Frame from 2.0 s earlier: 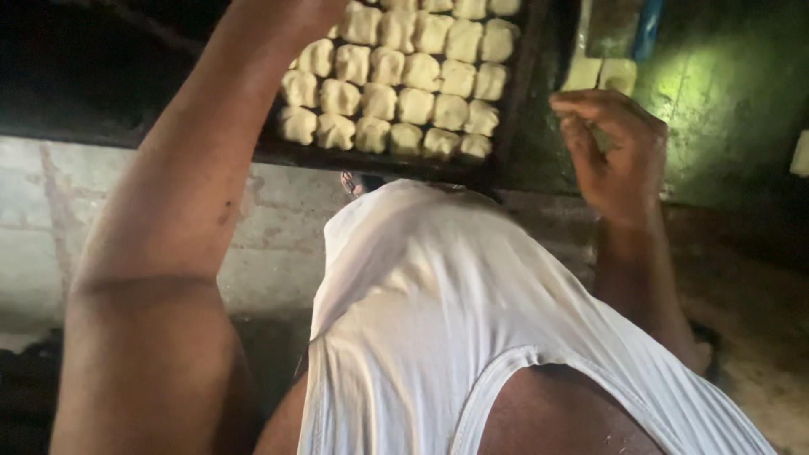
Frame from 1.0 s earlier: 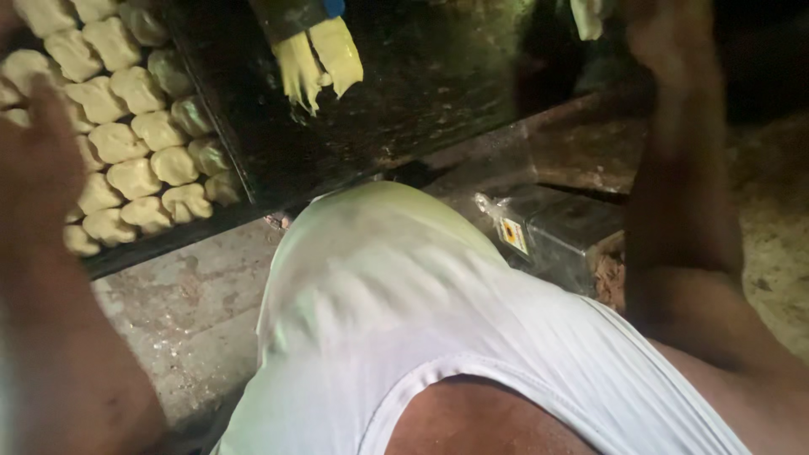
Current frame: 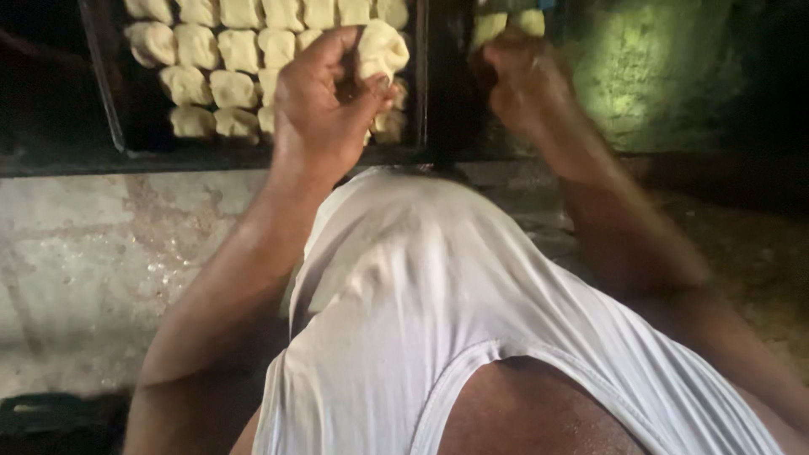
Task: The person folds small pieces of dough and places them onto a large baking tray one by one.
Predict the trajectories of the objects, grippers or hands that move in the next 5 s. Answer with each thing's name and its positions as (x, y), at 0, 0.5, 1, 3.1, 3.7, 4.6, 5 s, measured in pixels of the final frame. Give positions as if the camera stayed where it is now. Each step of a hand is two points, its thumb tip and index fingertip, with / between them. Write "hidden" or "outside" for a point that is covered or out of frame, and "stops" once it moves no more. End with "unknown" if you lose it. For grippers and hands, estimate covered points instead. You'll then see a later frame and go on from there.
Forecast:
dough scraper with blue handle: (508, 5) (508, 5) (508, 5) (584, 17) outside outside outside
long dough strip: (528, 23) (528, 23) (528, 23) (528, 23) (528, 23) (680, 95) (635, 97)
small dough piece: (382, 52) (464, 92) (460, 100) hidden hidden hidden hidden
left hand: (391, 75)/(383, 39) (471, 124)/(461, 100) (456, 82)/(453, 57) unknown
right hand: (467, 80)/(461, 66) (469, 84)/(471, 45) (470, 112)/(485, 99) outside outside (768, 76)/(768, 72) (672, 107)/(684, 77)

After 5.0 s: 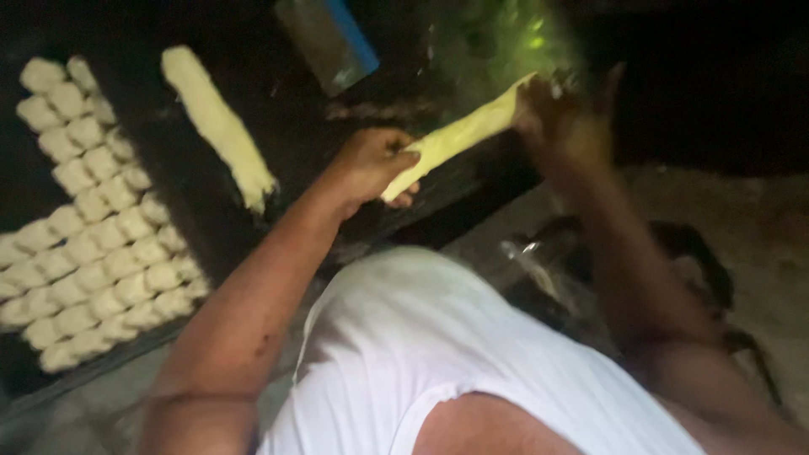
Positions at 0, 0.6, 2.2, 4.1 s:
long dough strip: (460, 134) (501, 118) (495, 133) hidden
left hand: (418, 149)/(420, 150) (430, 155)/(413, 145) (405, 180)/(374, 137) (377, 160)/(376, 134)
right hand: (517, 114)/(519, 84) (476, 161)/(475, 129) unknown

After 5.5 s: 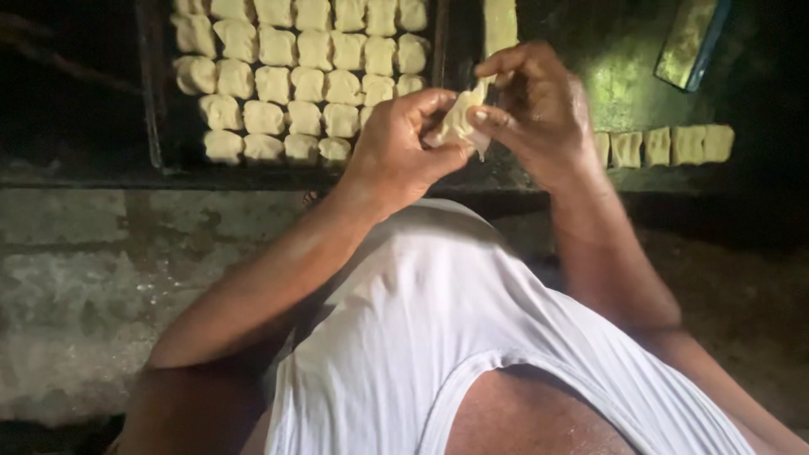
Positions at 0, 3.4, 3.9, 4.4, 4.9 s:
small dough piece: hidden (513, 153) (383, 76) (441, 90) (467, 92)
left hand: (468, 139)/(473, 116) (376, 57)/(361, 19) (393, 91)/(390, 69) (443, 107)/(442, 93) (474, 106)/(483, 114)
right hand: (479, 106)/(497, 78) (518, 155)/(530, 144) (476, 79)/(477, 68) (494, 163)/(485, 148) (476, 118)/(496, 93)

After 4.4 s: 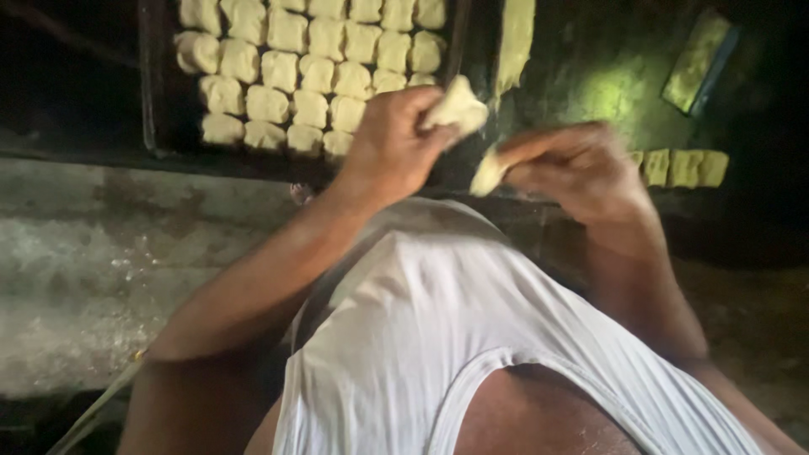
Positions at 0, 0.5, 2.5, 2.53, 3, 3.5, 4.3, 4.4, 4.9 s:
small dough piece: (456, 109) (481, 113) hidden hidden hidden hidden hidden hidden hidden
small dough piece: (587, 171) (587, 171) (587, 171) (587, 171) (587, 171) (552, 156) (446, 134) (421, 97) (466, 109)
left hand: (456, 125)/(456, 111) (487, 127)/(495, 135) unknown
right hand: (500, 183)/(492, 168) (488, 139)/(509, 116) (509, 0)/outside (509, 0)/outside (616, 133)/(614, 125) (562, 165)/(568, 155) (480, 94)/(479, 88) (475, 79)/(471, 67) (482, 96)/(492, 66)

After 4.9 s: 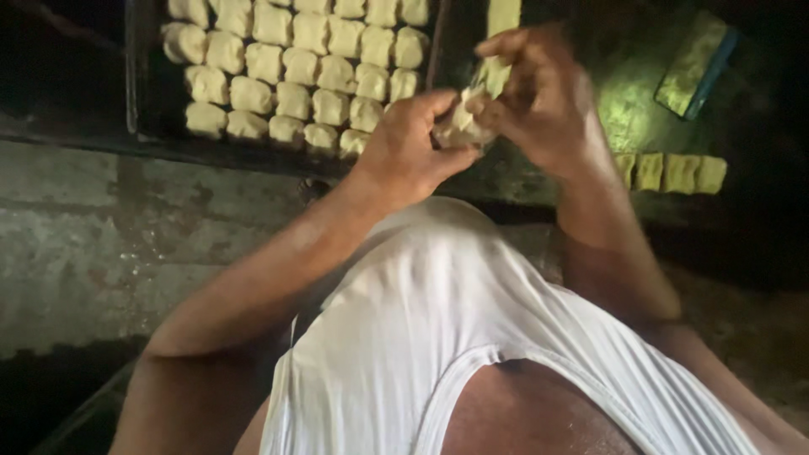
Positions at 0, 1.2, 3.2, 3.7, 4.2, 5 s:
small dough piece: (623, 171) (623, 171) (563, 151) (395, 69) (435, 81) (476, 89)
left hand: (476, 147)/(473, 124) (457, 108)/(474, 107) unknown
right hand: (482, 104)/(492, 74) (462, 180)/(487, 125) (573, 157)/(583, 140) (461, 86)/(462, 68) (457, 110)/(462, 86) (474, 90)/(481, 83)

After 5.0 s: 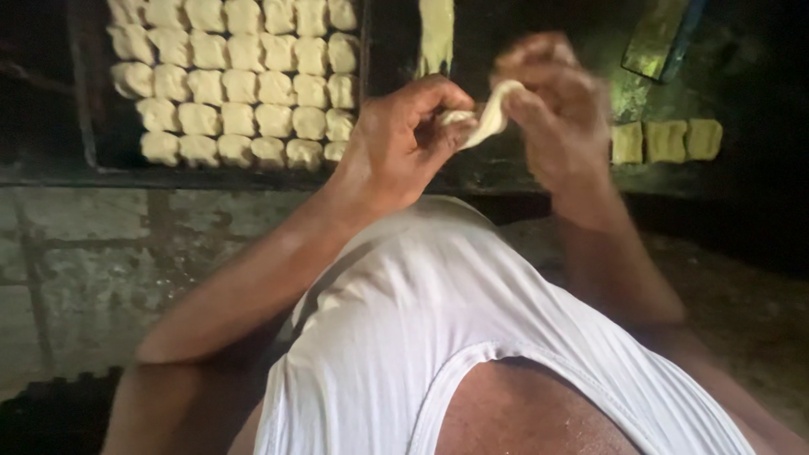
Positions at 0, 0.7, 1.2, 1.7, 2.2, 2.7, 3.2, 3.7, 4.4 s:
small dough piece: (485, 114) (455, 94) (460, 7) hidden hidden hidden hidden hidden hidden
small dough piece: (627, 143) (627, 143) (627, 143) (627, 143) (657, 159) (410, 96) (322, 73) (434, 117) (456, 129)
left hand: (466, 119)/(462, 104) (465, 117)/(474, 95) (382, 120)/(360, 43) (339, 116)/(337, 90) (445, 120)/(451, 97) (411, 124)/(412, 110) (360, 83)/(350, 73) (451, 117)/(450, 108) (455, 146)/(429, 146)
right hand: (483, 106)/(490, 99) (460, 133)/(472, 110) (457, 41)/(454, 4) unknown

